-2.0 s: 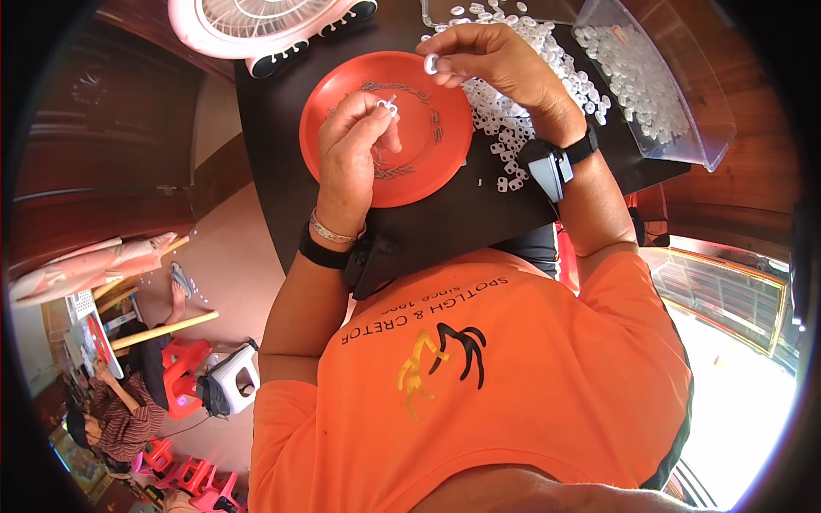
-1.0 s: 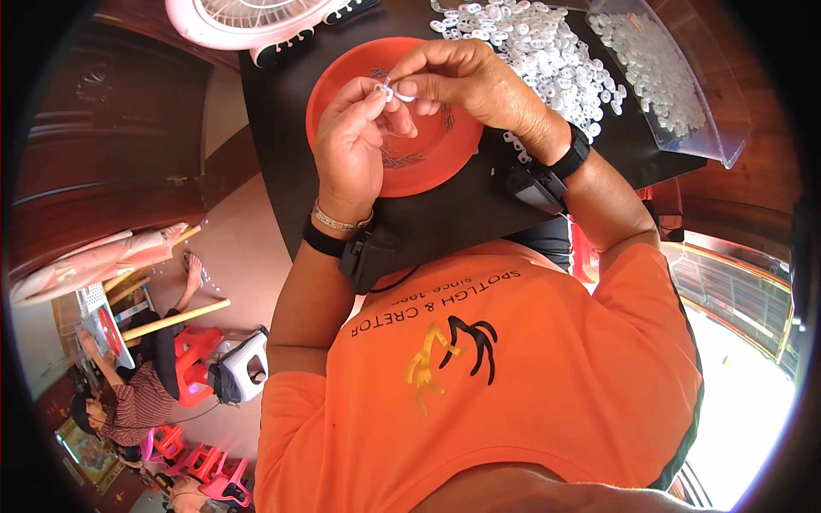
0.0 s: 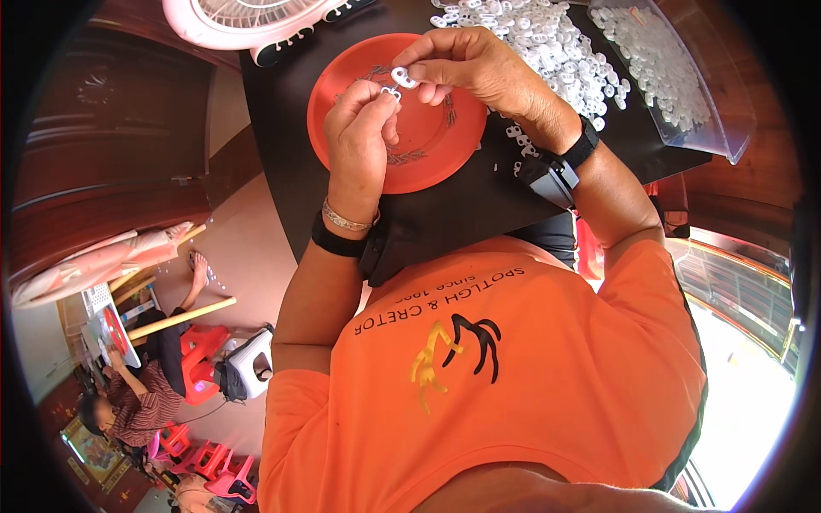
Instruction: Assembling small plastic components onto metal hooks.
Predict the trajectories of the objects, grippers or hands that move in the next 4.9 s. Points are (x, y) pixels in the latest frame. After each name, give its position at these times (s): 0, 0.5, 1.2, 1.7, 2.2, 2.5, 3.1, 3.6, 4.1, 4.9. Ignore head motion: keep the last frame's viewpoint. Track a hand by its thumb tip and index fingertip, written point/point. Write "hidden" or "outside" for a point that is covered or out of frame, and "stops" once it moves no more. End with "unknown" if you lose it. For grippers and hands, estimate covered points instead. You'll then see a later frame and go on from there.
small white two-hole plastic piece: (391, 94) (391, 91) (394, 93) (392, 88) (395, 96) (397, 98) (395, 94) outside hidden hidden
white oval plastic shell: (404, 77) (408, 77) (399, 89) (397, 87) (398, 94) (400, 96) (398, 93) outside hidden hidden
left hand: (387, 96)/(394, 108) (385, 94)/(395, 105) (392, 97)/(403, 112) (382, 95)/(401, 96) (383, 93)/(403, 99) (379, 92)/(403, 100) (378, 89)/(398, 98) (369, 90)/(395, 107) (375, 86)/(399, 103) (380, 86)/(403, 94)
right hand: (414, 73)/(400, 68) (417, 68)/(397, 67) (407, 84)/(393, 81) (410, 105)/(388, 81) (398, 115)/(390, 84) (400, 115)/(392, 90) (392, 110)/(391, 86) (480, 2)/outside outside (433, 60)/(421, 55)

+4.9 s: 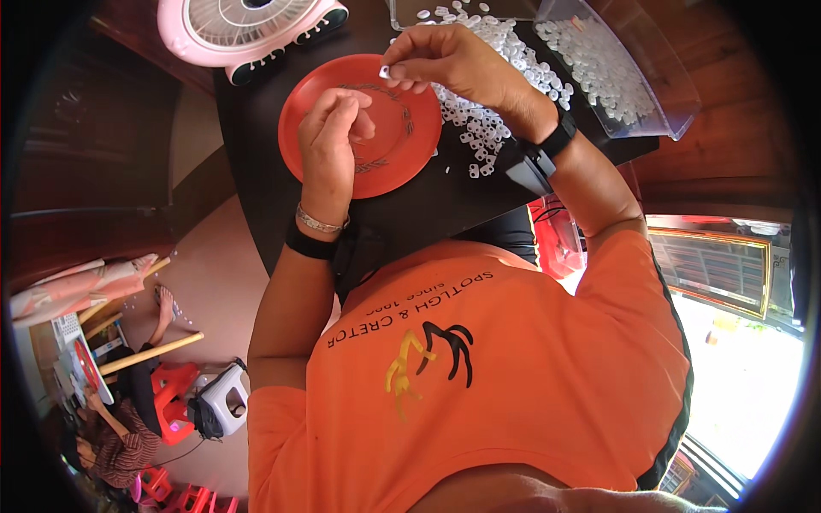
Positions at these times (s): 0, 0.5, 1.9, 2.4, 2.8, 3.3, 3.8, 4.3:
small white two-hole plastic piece: (386, 72) (366, 100) (349, 100) (306, 88) (307, 88) (316, 89) (355, 96) (368, 96)
left hand: (348, 98)/(368, 106) (355, 97)/(370, 110) (342, 103)/(350, 111) (301, 89)/(312, 97) (305, 89)/(314, 96) (314, 90)/(324, 96) (348, 96)/(360, 103) (359, 100)/(375, 102)
right hand: (396, 74)/(384, 70) (375, 101)/(361, 91) (529, 102)/(532, 85) (514, 82)/(508, 70) (413, 117)/(405, 114) (410, 119)/(408, 114) (387, 80)/(384, 72) (382, 91)/(380, 83)

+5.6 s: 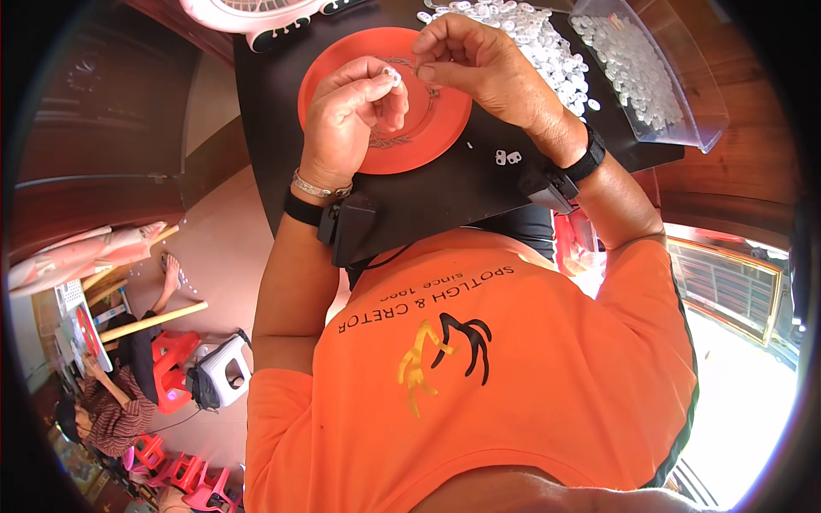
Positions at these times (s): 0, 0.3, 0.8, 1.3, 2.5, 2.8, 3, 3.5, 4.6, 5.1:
small white two-hole plastic piece: (393, 77) (395, 80) (411, 94) (412, 94) (420, 101) (393, 71) (382, 73) (387, 76) (376, 72) (383, 78)
white oval plastic shell: hidden hidden hidden hidden hidden hidden hidden hidden (389, 71) (412, 53)
thin metal pin: (414, 67) (420, 66) (416, 84) hidden (419, 92) (397, 64) (387, 64) (391, 68) hidden (383, 69)
left hand: (381, 77)/(397, 86) (388, 79)/(399, 93) (408, 92)/(408, 106) (409, 93)/(410, 108) (415, 96)/(416, 114) (388, 70)/(399, 85) (372, 72)/(385, 87) (379, 75)/(391, 87) (364, 71)/(381, 82) (375, 76)/(386, 88)
right hand: (424, 71)/(416, 52) (430, 66)/(419, 46) (423, 84)/(407, 70) (427, 84)/(413, 71) (426, 88)/(415, 77) (503, 63)/(493, 56) (521, 147)/(516, 140) (512, 91)/(503, 78) (402, 81)/(386, 68) (422, 51)/(409, 47)

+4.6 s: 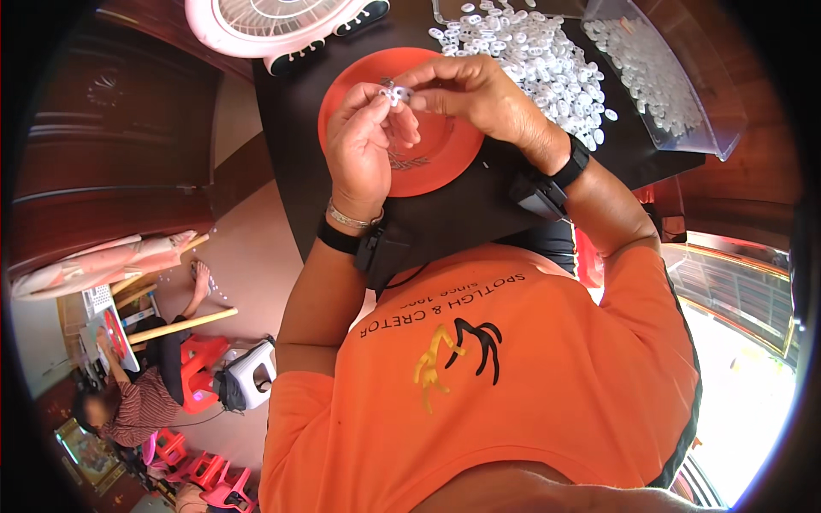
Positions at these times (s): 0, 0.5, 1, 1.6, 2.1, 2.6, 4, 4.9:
small white two-hole plastic piece: (389, 96) (397, 100) (405, 105) (407, 107) (409, 110) (406, 100) hidden hidden
white oval plastic shell: (403, 94) (424, 74) (416, 88) (418, 92) (417, 96) (409, 98) hidden hidden
thin metal pin: hidden (397, 92) (408, 97) (410, 99) (412, 103) hidden hidden hidden
left hand: (377, 96)/(395, 106) (389, 99)/(401, 111) (400, 104)/(407, 116) (401, 107)/(409, 120) (403, 109)/(411, 122) (398, 106)/(414, 112) (395, 104)/(411, 122) (390, 99)/(409, 110)
right hand: (415, 103)/(399, 90) (433, 71)/(421, 67) (427, 82)/(416, 80) (426, 86)/(414, 84) (425, 93)/(415, 91) (415, 118)/(406, 95) (415, 123)/(409, 105) (506, 94)/(507, 86)

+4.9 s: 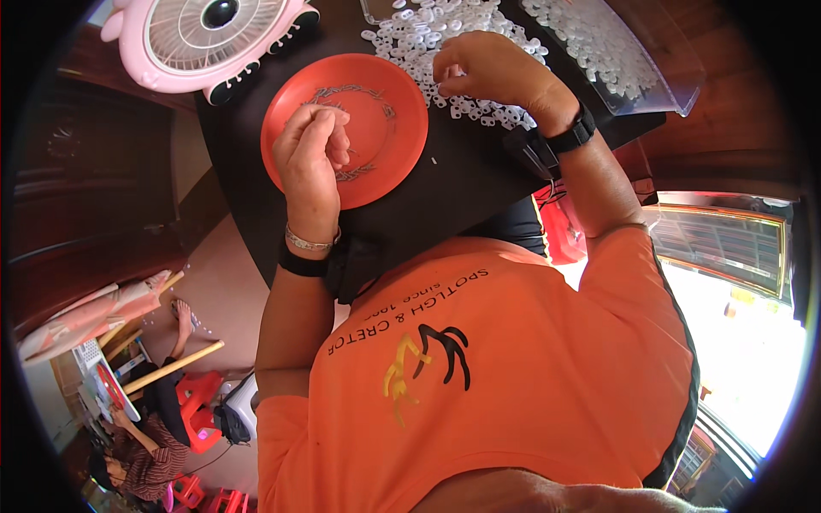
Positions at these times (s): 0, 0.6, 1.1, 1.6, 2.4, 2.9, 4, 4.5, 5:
small white two-hole plastic piece: hidden (444, 84) (358, 106) (343, 114) (332, 113) (344, 112) (351, 115) stops
left hand: (324, 113)/(345, 120) (326, 110)/(345, 119) (347, 110)/(362, 121) (334, 111)/(353, 120) (325, 113)/(339, 126) (337, 115)/(352, 126) (344, 115)/(360, 125) stops
right hand: (446, 85)/(447, 77) (452, 81)/(447, 74) (367, 102)/(357, 96) (349, 107)/(336, 98) (394, 123)/(392, 120) (394, 120)/(392, 117) (357, 103)/(352, 105) (352, 92)/(357, 106) (349, 99)/(356, 109)

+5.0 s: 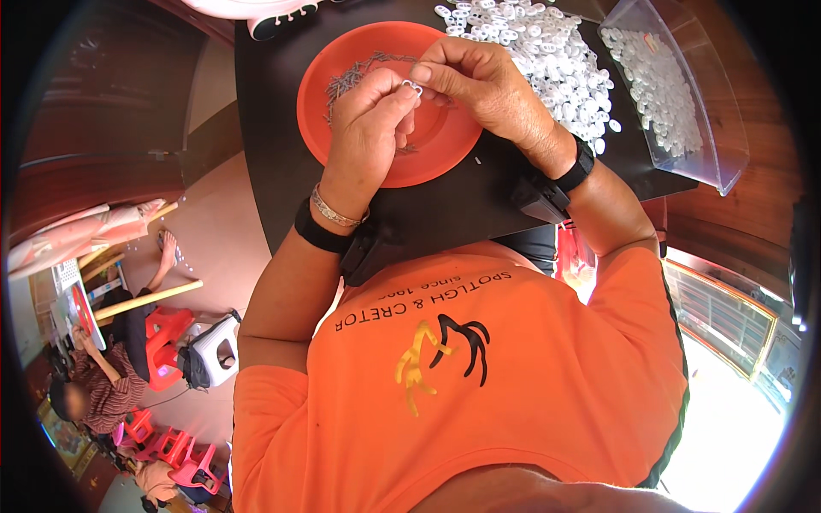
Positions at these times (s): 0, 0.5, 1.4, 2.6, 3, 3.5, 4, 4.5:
small white two-hole plastic piece: (412, 87) (411, 87) (412, 89) (403, 85) (411, 86) (410, 86) (388, 77) (395, 83)
white oval plastic shell: hidden hidden hidden (499, 35) (426, 74) (418, 68) stops
thin metal pin: (413, 80) (416, 78) (413, 81) (411, 75) (416, 78) (403, 72) (391, 67) (400, 73)
left hand: (409, 88)/(416, 105) (409, 89)/(415, 106) (408, 90)/(415, 108) (399, 83)/(407, 101) (401, 86)/(418, 97) (393, 85)/(417, 95) (380, 79)/(399, 88) (385, 81)/(400, 93)
right hand: (416, 70)/(417, 83) (418, 68)/(419, 80) (420, 71)/(421, 79) (504, 36)/(494, 23) (440, 77)/(417, 59) (426, 77)/(418, 73) (428, 70)/(416, 62) (430, 66)/(415, 59)

